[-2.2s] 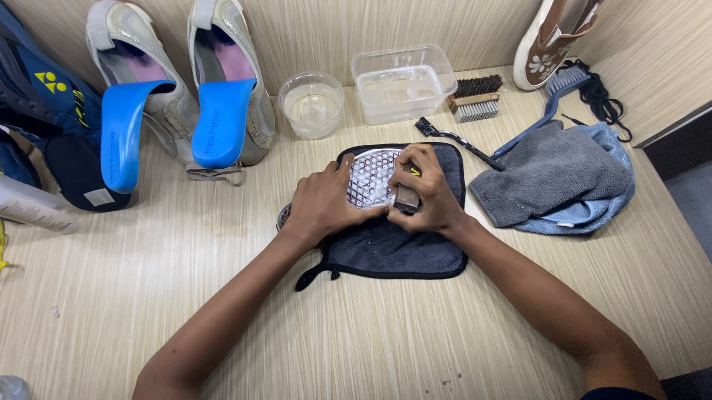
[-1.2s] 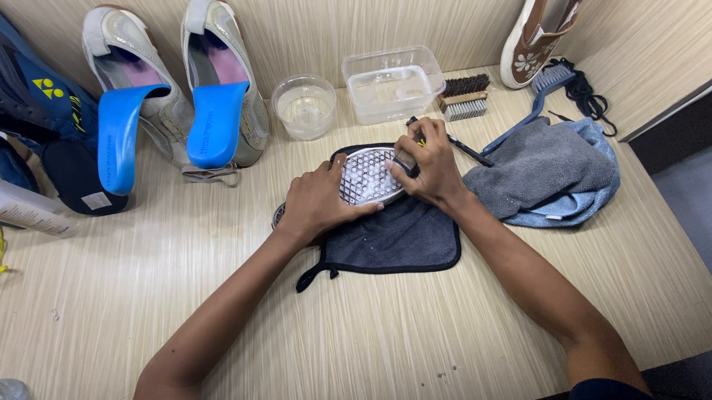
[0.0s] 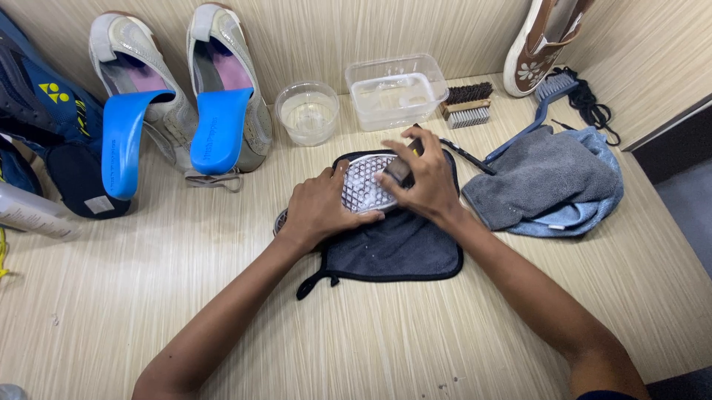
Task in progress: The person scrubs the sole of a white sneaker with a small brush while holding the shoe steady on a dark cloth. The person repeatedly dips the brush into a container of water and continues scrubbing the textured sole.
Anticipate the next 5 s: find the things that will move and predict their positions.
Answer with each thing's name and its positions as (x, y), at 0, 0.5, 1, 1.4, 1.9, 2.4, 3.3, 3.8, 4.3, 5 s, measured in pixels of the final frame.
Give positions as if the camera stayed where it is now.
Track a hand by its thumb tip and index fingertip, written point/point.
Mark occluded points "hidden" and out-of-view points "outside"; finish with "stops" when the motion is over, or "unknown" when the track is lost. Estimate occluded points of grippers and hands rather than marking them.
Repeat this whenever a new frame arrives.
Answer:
small dark wooden brush with yellow logo: (405, 161) (410, 150) (400, 160) (410, 149) (398, 161) (385, 160) (397, 153) (405, 156) (407, 175) (415, 161)
right hand: (377, 177)/(384, 143) (386, 163)/(396, 148) (373, 171)/(387, 160) (387, 156)/(398, 148) (369, 178)/(389, 151) (355, 185)/(367, 155) (372, 173)/(381, 140) (380, 173)/(388, 145) (380, 200)/(396, 176) (399, 178)/(407, 162)

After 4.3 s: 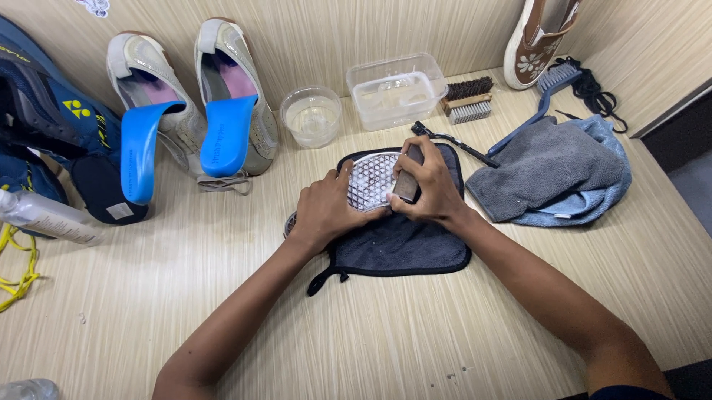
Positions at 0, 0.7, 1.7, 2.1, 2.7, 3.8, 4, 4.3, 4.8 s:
small dark wooden brush with yellow logo: (409, 174) (418, 160) (407, 172) (403, 167) (420, 163) (396, 152) (403, 144) (397, 149) (397, 147)
right hand: (384, 199)/(399, 175) (402, 178)/(409, 162) (392, 193)/(399, 177) (392, 186)/(397, 173) (407, 183)/(411, 172) (378, 170)/(387, 156) (386, 161)/(393, 149) (380, 166)/(386, 151) (378, 161)/(388, 145)

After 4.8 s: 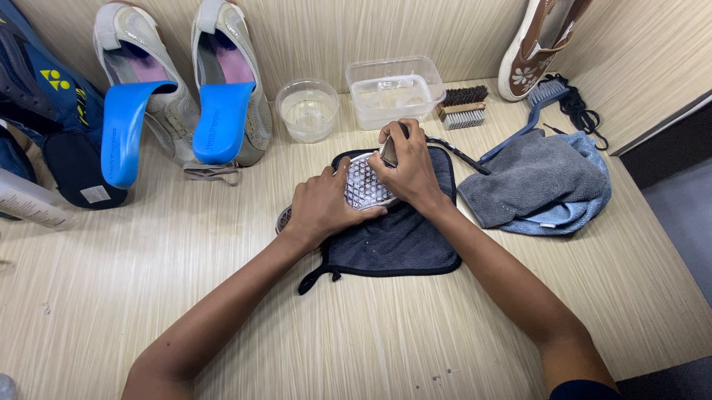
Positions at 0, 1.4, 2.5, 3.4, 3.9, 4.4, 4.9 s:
small dark wooden brush with yellow logo: (393, 146) (388, 135) (403, 131) (419, 164) (408, 175) (410, 173) (418, 155)
right hand: (373, 159)/(384, 144) (371, 146)/(380, 136) (386, 148)/(397, 137) (403, 179)/(411, 161) (394, 193)/(398, 172) (394, 191)/(400, 168) (401, 171)/(409, 149)

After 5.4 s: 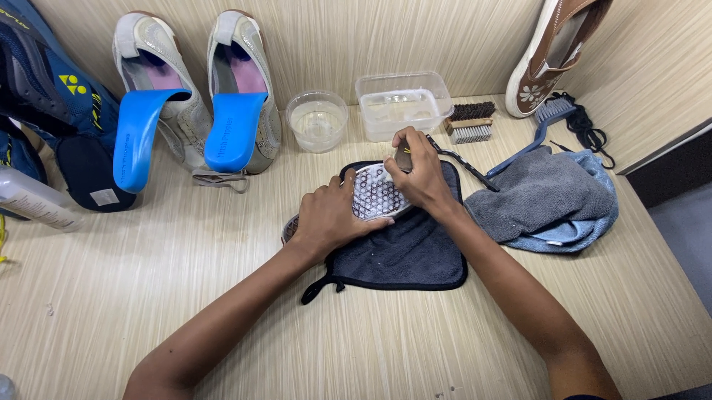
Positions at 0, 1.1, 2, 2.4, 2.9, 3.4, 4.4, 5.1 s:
small dark wooden brush with yellow logo: (405, 152) (392, 153) (405, 150) (395, 162) (420, 154) (439, 175) (419, 193) (428, 158)
right hand: (387, 163)/(394, 148) (366, 164)/(391, 149) (381, 168)/(398, 142) (370, 179)/(385, 155) (399, 171)/(416, 147) (433, 203)/(429, 173) (410, 221)/(415, 186) (408, 160)/(430, 157)

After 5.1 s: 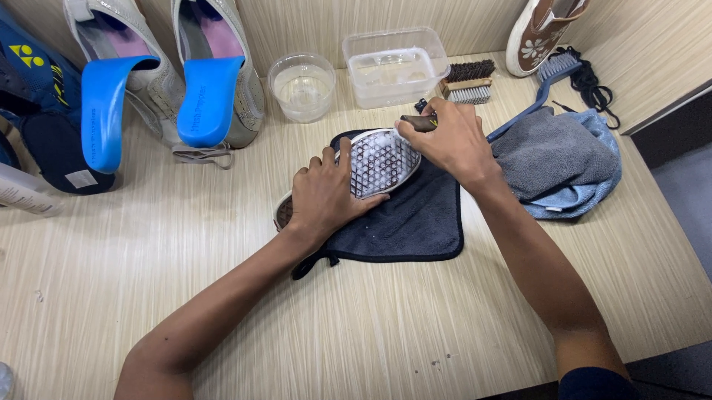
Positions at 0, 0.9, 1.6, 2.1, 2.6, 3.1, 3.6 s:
small dark wooden brush with yellow logo: (424, 123) (409, 119) (412, 112) (404, 113) (411, 116) (415, 114) (422, 119)
right hand: (402, 126)/(425, 122) (380, 126)/(404, 111) (385, 125)/(412, 103) (377, 125)/(396, 110) (385, 133)/(405, 108) (389, 132)/(411, 105) (393, 135)/(412, 119)

